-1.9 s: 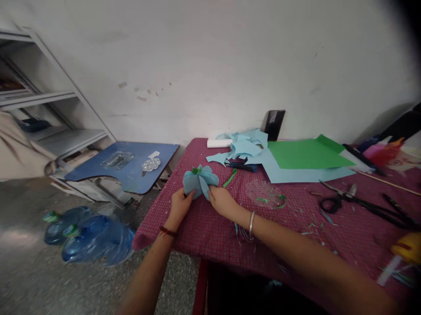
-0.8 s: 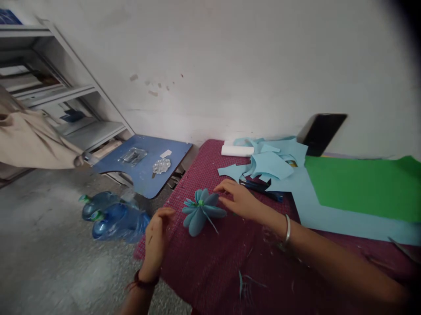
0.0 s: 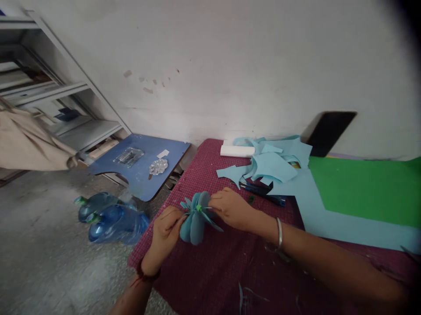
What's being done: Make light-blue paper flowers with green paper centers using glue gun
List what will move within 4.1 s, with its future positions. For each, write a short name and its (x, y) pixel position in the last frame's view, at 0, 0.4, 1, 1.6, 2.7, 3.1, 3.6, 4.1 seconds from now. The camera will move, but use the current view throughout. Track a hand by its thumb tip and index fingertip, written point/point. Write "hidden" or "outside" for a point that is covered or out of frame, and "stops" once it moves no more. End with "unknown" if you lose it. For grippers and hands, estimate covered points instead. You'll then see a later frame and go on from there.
light-blue paper flower: (199, 217) (199, 218) (201, 218) (199, 217) (196, 209) stops
left hand: (186, 217)/(188, 224) (192, 227)/(190, 232) (187, 217)/(184, 217) (189, 221)/(187, 226) (185, 210)/(187, 209) (190, 209)/(186, 201) (172, 200)/(187, 205) (186, 218)/(185, 214)
right hand: (209, 209)/(211, 213) (215, 217)/(214, 216) (213, 201)/(212, 201) (211, 208)/(215, 212) (212, 198)/(210, 201) (211, 200)/(213, 203) (204, 200)/(207, 203) (205, 200)/(208, 203)

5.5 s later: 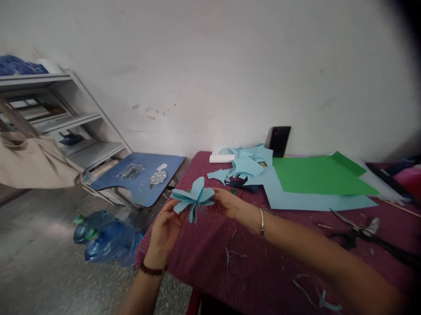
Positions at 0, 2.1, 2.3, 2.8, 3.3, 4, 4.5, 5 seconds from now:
light-blue paper flower: (194, 199) (259, 301) outside outside outside outside outside (269, 293)
left hand: (180, 210)/(179, 200) (239, 288)/(236, 288) (247, 304)/(249, 306) outside outside outside/(265, 299) (269, 301)/(258, 281) (252, 272)/(245, 259)

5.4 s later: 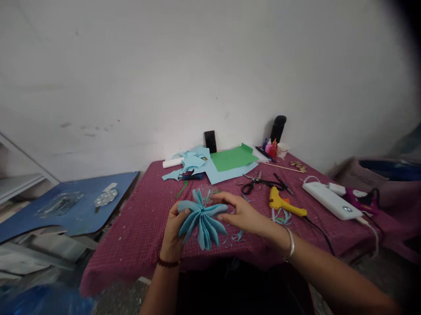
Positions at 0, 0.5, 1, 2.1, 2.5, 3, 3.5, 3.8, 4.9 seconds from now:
light-blue paper flower: (202, 218) (181, 200) (167, 197) (169, 196) (169, 195) (161, 186) (164, 190) (164, 192) (172, 198)
left hand: (190, 209)/(188, 209) (174, 195)/(174, 194) (164, 199)/(165, 196) (158, 203)/(158, 194) (165, 198)/(165, 200) (156, 188)/(157, 188) (159, 192)/(159, 192) (158, 193)/(159, 195) (165, 199)/(166, 196)
right hand: (217, 215)/(211, 202) (186, 194)/(189, 195) (172, 196)/(173, 195) (174, 196)/(173, 197) (178, 197)/(176, 193) (173, 185)/(173, 185) (176, 188)/(172, 188) (184, 183)/(182, 184) (223, 197)/(226, 200)

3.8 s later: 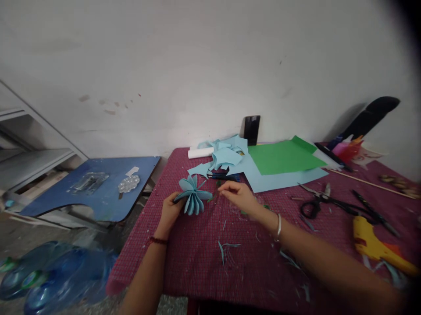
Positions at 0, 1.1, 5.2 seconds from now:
light-blue paper flower: (193, 195) (203, 204) (191, 241)
left hand: (187, 197)/(187, 198) (194, 206)/(195, 201) (192, 251)/(186, 239)
right hand: (222, 192)/(219, 192) (282, 223)/(284, 227) (338, 282)/(330, 285)

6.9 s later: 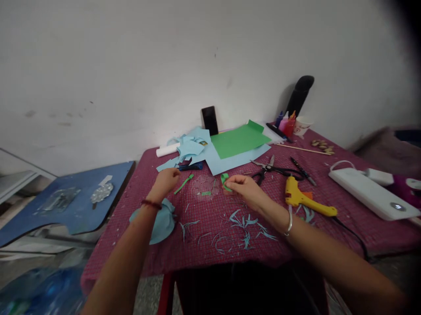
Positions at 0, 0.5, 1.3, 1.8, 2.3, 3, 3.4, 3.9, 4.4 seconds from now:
long green paper strip: (184, 184) (187, 180) (240, 222) (235, 231) (207, 219) (221, 227) (217, 226) stops
curled green paper strip: (225, 181) (239, 183) (258, 197) (264, 187) (245, 199) (235, 242) (229, 240) stops
left hand: (183, 177)/(184, 178) (196, 176)/(193, 176) (235, 233)/(232, 243) (222, 255)/(218, 263) (212, 225)/(212, 224) (230, 239)/(231, 246) stops
right hand: (226, 186)/(228, 187) (232, 183)/(233, 184) (247, 198)/(249, 199) (256, 186)/(258, 187) (238, 197)/(244, 200) (227, 235)/(230, 229) (225, 235)/(227, 230) (224, 233)/(228, 230) (224, 237)/(228, 233)

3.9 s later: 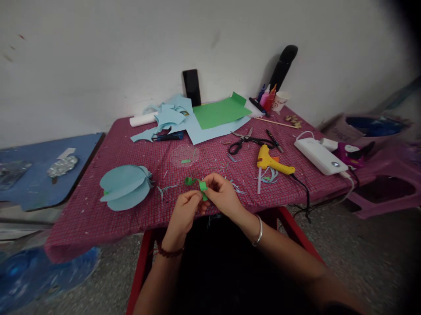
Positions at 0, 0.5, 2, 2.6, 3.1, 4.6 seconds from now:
yellow glue gun: (270, 161) (270, 161) (270, 161) (270, 161) (270, 161) (290, 150)
long green paper strip: (192, 182) (192, 185) (193, 184) (212, 185) (217, 183) (202, 202)
curled green paper strip: (203, 189) (203, 192) (203, 192) (208, 196) (221, 199) (208, 217)
left hand: (205, 194)/(205, 201) (205, 195)/(206, 201) (207, 201)/(209, 204) (211, 207)/(213, 217) (217, 204)/(218, 198) (207, 215)/(198, 223)
right hand: (199, 188)/(204, 186) (199, 191)/(203, 189) (202, 192)/(206, 189) (210, 202)/(198, 199) (217, 194)/(210, 200) (275, 162)/(273, 154)

